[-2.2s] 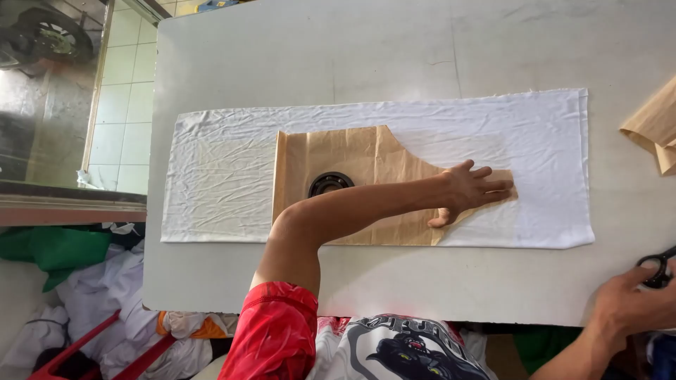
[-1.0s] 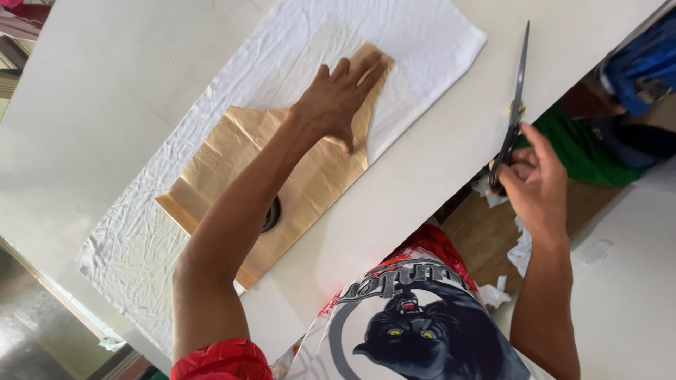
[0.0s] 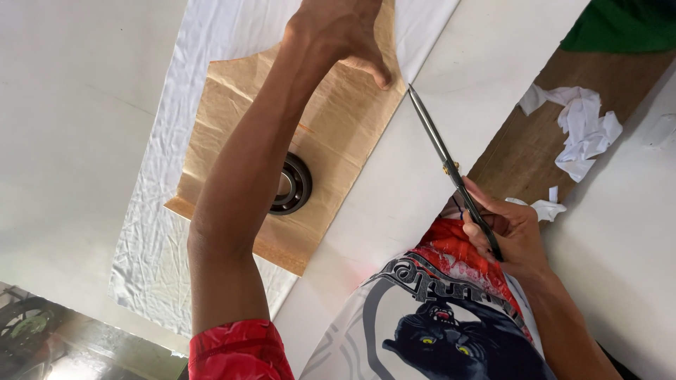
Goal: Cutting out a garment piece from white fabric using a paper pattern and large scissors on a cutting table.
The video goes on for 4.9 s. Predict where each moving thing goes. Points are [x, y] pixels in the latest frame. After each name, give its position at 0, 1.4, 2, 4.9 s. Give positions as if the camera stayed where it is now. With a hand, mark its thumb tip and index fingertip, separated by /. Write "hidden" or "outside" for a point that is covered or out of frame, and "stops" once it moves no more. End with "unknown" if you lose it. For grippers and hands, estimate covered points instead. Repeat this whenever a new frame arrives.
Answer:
large black tailor's scissors: [451, 169] [443, 164] [442, 165] [419, 136]
left hand: [387, 90]/[364, 36] [388, 88]/[362, 56] [387, 85]/[356, 61] [387, 84]/outside
right hand: [468, 223]/[467, 178] [447, 225]/[456, 179] [444, 224]/[455, 178] [410, 198]/[429, 151]

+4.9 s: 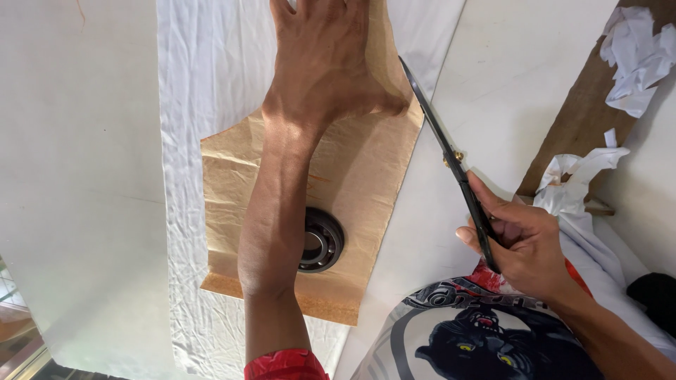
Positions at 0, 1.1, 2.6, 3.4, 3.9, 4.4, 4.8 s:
large black tailor's scissors: [452, 159] [439, 147] [420, 130] [419, 120] [413, 115] [413, 109] [414, 105]
right hand: [458, 234]/[469, 175] [442, 219]/[453, 160] [424, 205]/[437, 148] [421, 194]/[432, 137] [414, 190]/[426, 132] [413, 179]/[424, 122] [415, 175]/[425, 118]

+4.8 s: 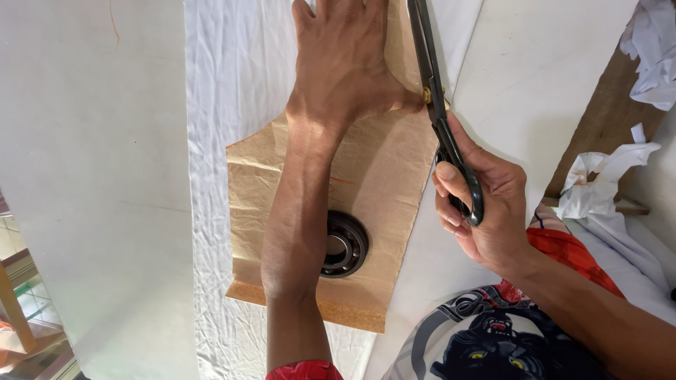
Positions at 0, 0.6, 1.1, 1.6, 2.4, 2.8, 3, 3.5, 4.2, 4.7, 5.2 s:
large black tailor's scissors: [435, 101] [432, 92] [427, 85] [428, 76] [433, 64] [437, 52] [436, 46] [464, 39] outside outside outside
left hand: [423, 110]/[383, 7] [424, 111]/outside [422, 108]/outside [426, 107]/outside [423, 110]/[381, 7] [422, 113]/outside [420, 113]/outside [424, 112]/outside outside outside outside
right hand: [440, 172]/[447, 115] [437, 164]/[443, 106] [429, 156]/[438, 97] [431, 147]/[439, 90] [435, 136]/[443, 76] [442, 128]/[447, 67] [439, 120]/[446, 60] [492, 119]/[482, 53] outside outside outside

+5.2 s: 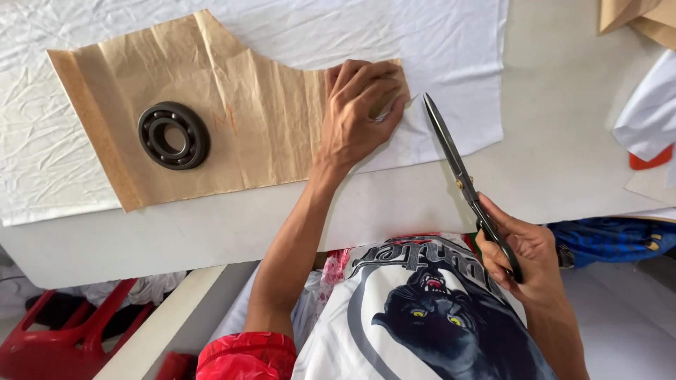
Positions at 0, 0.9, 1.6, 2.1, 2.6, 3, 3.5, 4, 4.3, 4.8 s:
large black tailor's scissors: [466, 185] [447, 178] [445, 172] [442, 172] [442, 167] [442, 162] [441, 156] [439, 149] [438, 149] [437, 143]
right hand: [482, 246]/[482, 197] [446, 237]/[461, 190] [437, 226]/[453, 186] [437, 227]/[455, 184] [437, 224]/[454, 180] [437, 220]/[452, 174] [437, 216]/[453, 167] [436, 210]/[452, 160] stops

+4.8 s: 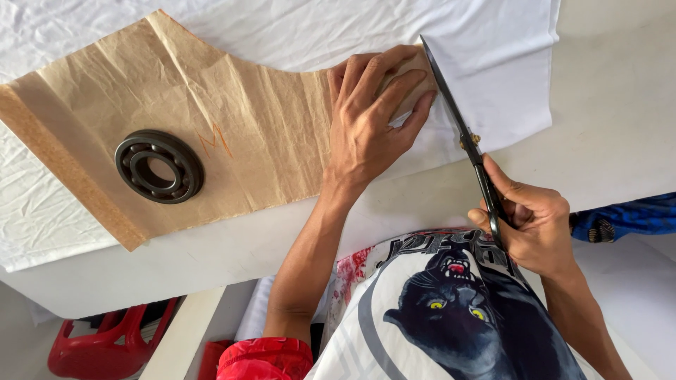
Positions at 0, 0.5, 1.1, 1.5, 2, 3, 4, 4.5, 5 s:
large black tailor's scissors: [469, 142] [470, 137] [497, 163] [515, 202] [497, 237] [539, 120] [582, 79] [567, 74] [586, 18]
left hand: [430, 85]/[424, 78] [429, 86]/[424, 79] [416, 90]/[413, 88] [397, 150]/[401, 148] [338, 136]/[340, 127] [412, 123]/[415, 96] [394, 135]/[424, 92] [393, 132]/[425, 93] [393, 127]/[420, 93]
right hand: [471, 216]/[487, 159] [474, 210]/[488, 153] [502, 239]/[521, 178] [493, 263]/[529, 218] [478, 288]/[511, 252] [590, 184]/[568, 123] [654, 148]/[620, 79] [673, 110]/[610, 66] outside

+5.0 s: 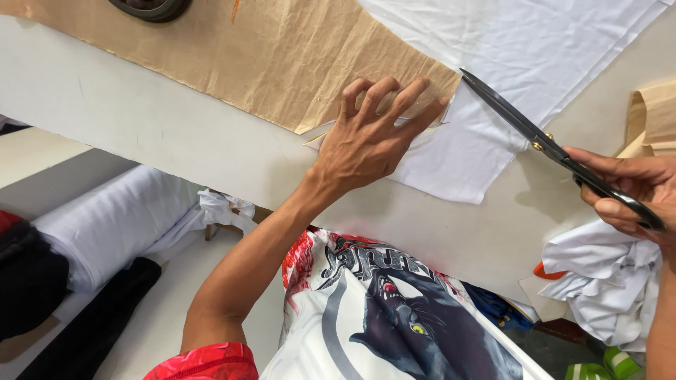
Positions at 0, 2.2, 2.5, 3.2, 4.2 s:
large black tailor's scissors: [546, 145] [566, 141] [570, 144] [554, 133] [538, 133]
left hand: [400, 111]/[440, 101] [399, 113]/[443, 99] [418, 119]/[443, 102] [416, 114]/[441, 100] [416, 112]/[442, 99]
right hand: [596, 208]/[571, 149] [632, 207]/[589, 144] [632, 214]/[595, 147] [609, 195]/[577, 136] [578, 198]/[558, 134]

